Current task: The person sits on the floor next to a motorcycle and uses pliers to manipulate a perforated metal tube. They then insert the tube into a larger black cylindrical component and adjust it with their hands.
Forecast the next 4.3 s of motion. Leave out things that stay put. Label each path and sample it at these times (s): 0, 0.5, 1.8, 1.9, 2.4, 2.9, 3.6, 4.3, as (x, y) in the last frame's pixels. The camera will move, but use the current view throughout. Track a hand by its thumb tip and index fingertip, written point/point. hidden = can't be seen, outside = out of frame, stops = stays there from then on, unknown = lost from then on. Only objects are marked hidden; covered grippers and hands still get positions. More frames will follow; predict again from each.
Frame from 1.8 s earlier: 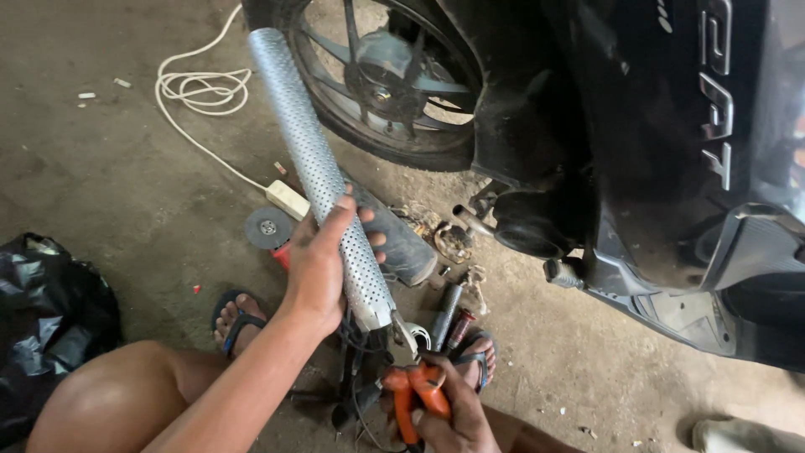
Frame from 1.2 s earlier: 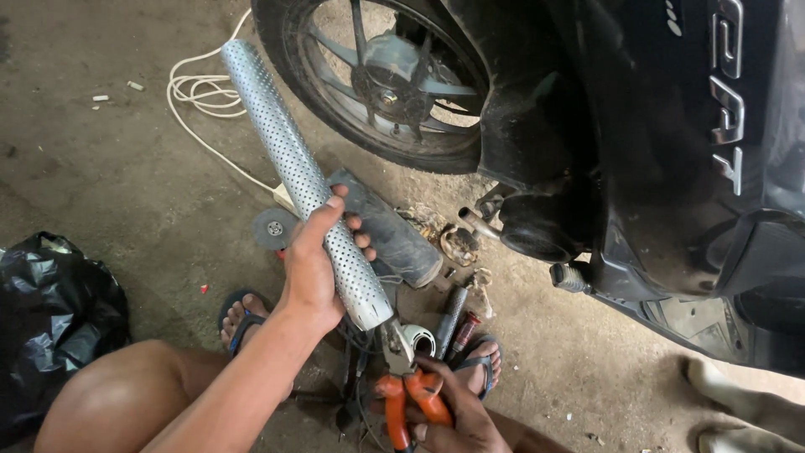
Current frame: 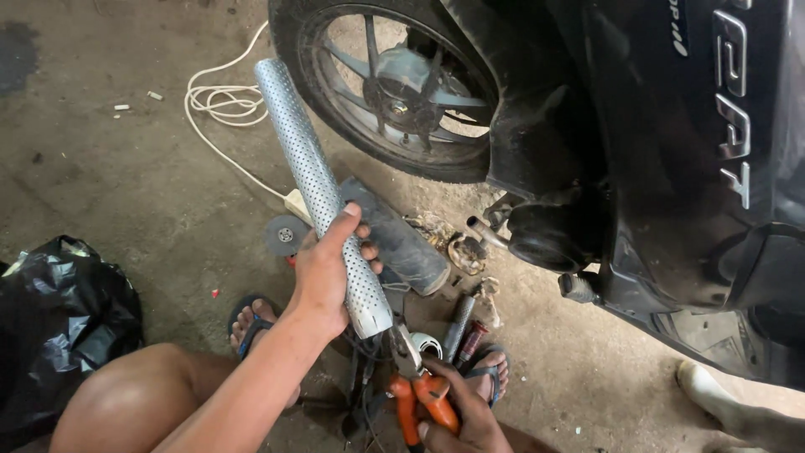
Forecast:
perforated metal tube: (322, 196) (327, 201) (333, 192) (335, 191) (344, 194) (330, 197) (326, 194) (331, 200)
left hand: (351, 212)/(358, 218) (360, 219)/(364, 220) (365, 226)/(373, 213) (369, 230)/(376, 215) (371, 219)/(380, 209) (363, 224)/(367, 210) (361, 225)/(364, 210) (363, 222)/(364, 218)
right hand: (436, 429)/(426, 369) (424, 432)/(421, 368) (407, 437)/(407, 381) (404, 432)/(415, 379) (412, 411)/(423, 369) (404, 433)/(407, 377) (400, 427)/(406, 381) (404, 420)/(412, 371)

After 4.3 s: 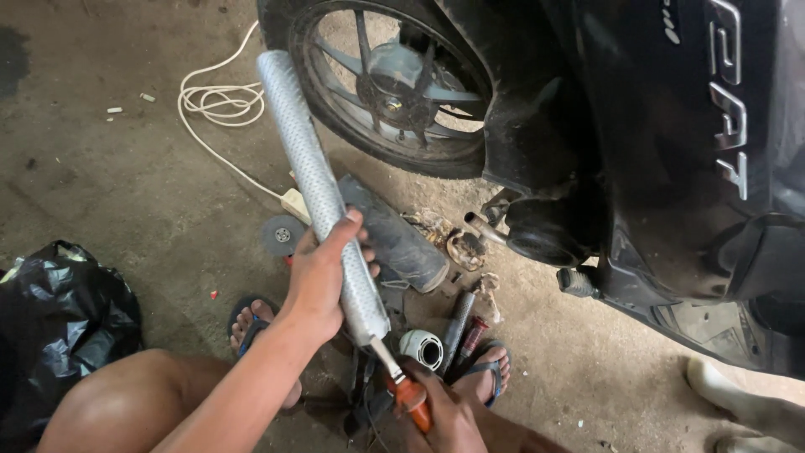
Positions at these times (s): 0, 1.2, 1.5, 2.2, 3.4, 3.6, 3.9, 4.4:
perforated metal tube: (322, 198) (320, 202) (318, 207) (317, 205) (311, 208) (318, 209) stops
orange-handled pliers: (402, 384) (406, 392) (404, 394) (410, 383) (408, 374) (411, 372) (417, 371) (410, 376)
right hand: (403, 418)/(410, 368) (403, 433)/(406, 399) (394, 435)/(401, 393) (401, 430)/(399, 374) (406, 406)/(411, 355) (410, 405)/(416, 364) (413, 414)/(429, 366) (407, 410)/(419, 368)

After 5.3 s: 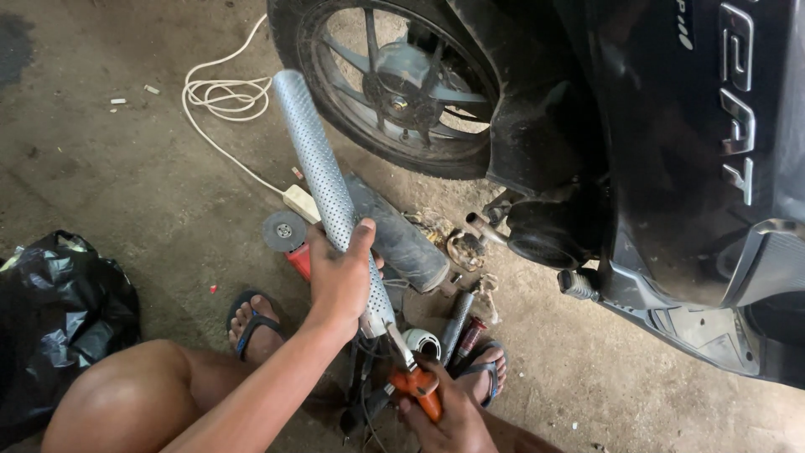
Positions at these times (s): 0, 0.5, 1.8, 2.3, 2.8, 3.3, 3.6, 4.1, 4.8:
left hand: (366, 229)/(345, 223) (363, 228)/(342, 224) (368, 222)/(358, 213) (371, 226)/(350, 217) (364, 223)/(358, 218) (368, 226)/(351, 213) (371, 224)/(355, 214) (372, 228)/(346, 215) (374, 232)/(361, 218)

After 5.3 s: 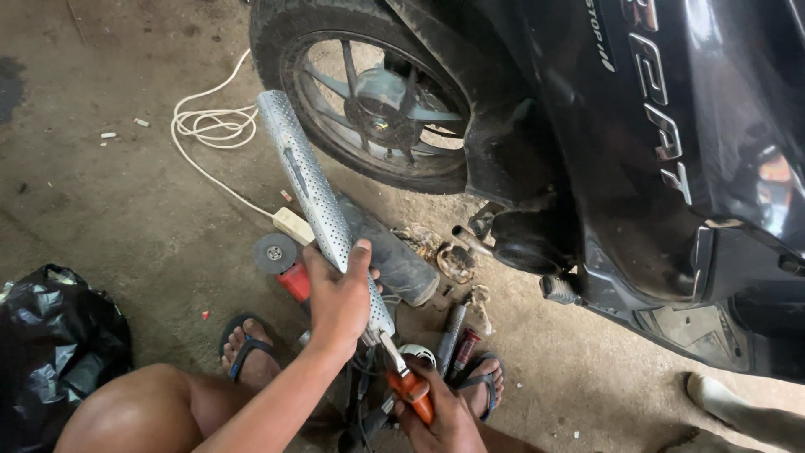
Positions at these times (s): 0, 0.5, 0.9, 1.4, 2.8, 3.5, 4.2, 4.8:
right hand: (403, 409)/(410, 367) (408, 416)/(419, 371) (400, 419)/(406, 370) (400, 426)/(405, 381) (396, 413)/(402, 366) (400, 414)/(403, 382) (397, 425)/(402, 379) (393, 423)/(400, 378)

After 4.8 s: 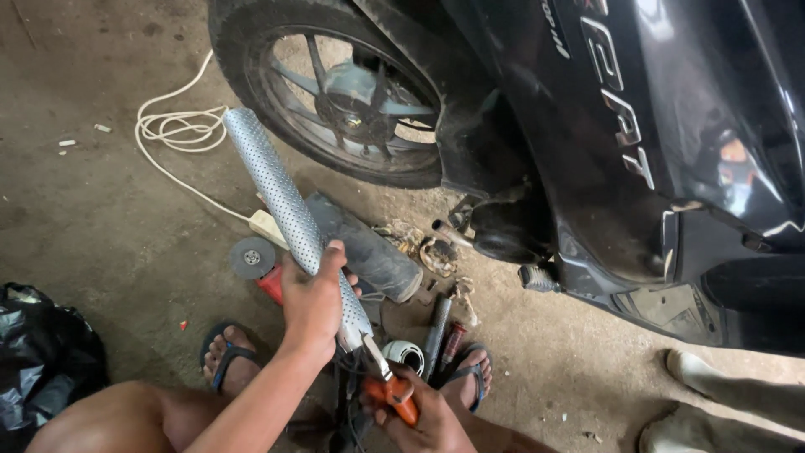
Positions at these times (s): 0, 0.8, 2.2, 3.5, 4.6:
right hand: (382, 422)/(387, 376) (385, 422)/(393, 375) (397, 392)/(393, 372) (379, 414)/(387, 369) (384, 418)/(396, 372)

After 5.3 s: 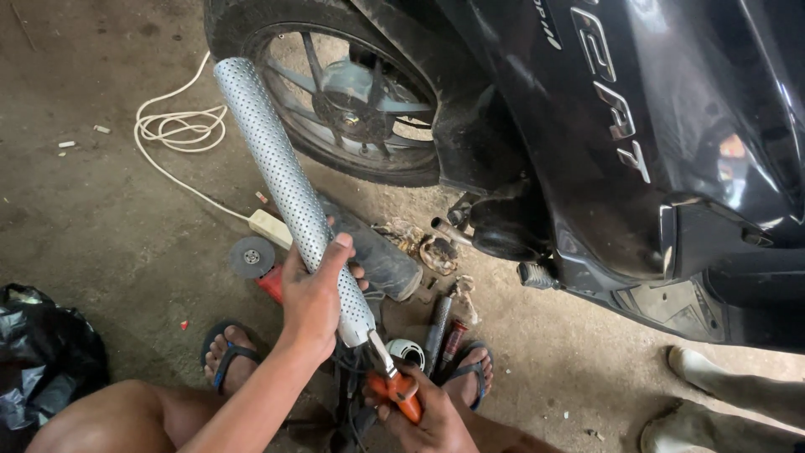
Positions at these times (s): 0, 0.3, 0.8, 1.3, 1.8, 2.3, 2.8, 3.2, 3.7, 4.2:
perforated metal tube: (296, 203) (298, 209) (285, 212) (287, 213) (295, 220) (285, 212) (291, 211) (293, 221) (292, 215) (294, 208)
left hand: (344, 244)/(333, 221) (345, 245)/(335, 223) (334, 241)/(329, 246) (334, 243)/(339, 244) (333, 244)/(335, 234) (331, 237)/(328, 226) (334, 241)/(330, 227) (332, 240)/(330, 236) (335, 244)/(333, 232) (335, 241)/(337, 232)
right hand: (385, 419)/(396, 369) (385, 413)/(391, 372) (393, 422)/(394, 373) (386, 421)/(388, 381) (382, 422)/(387, 375) (377, 426)/(381, 379) (391, 418)/(388, 374) stops

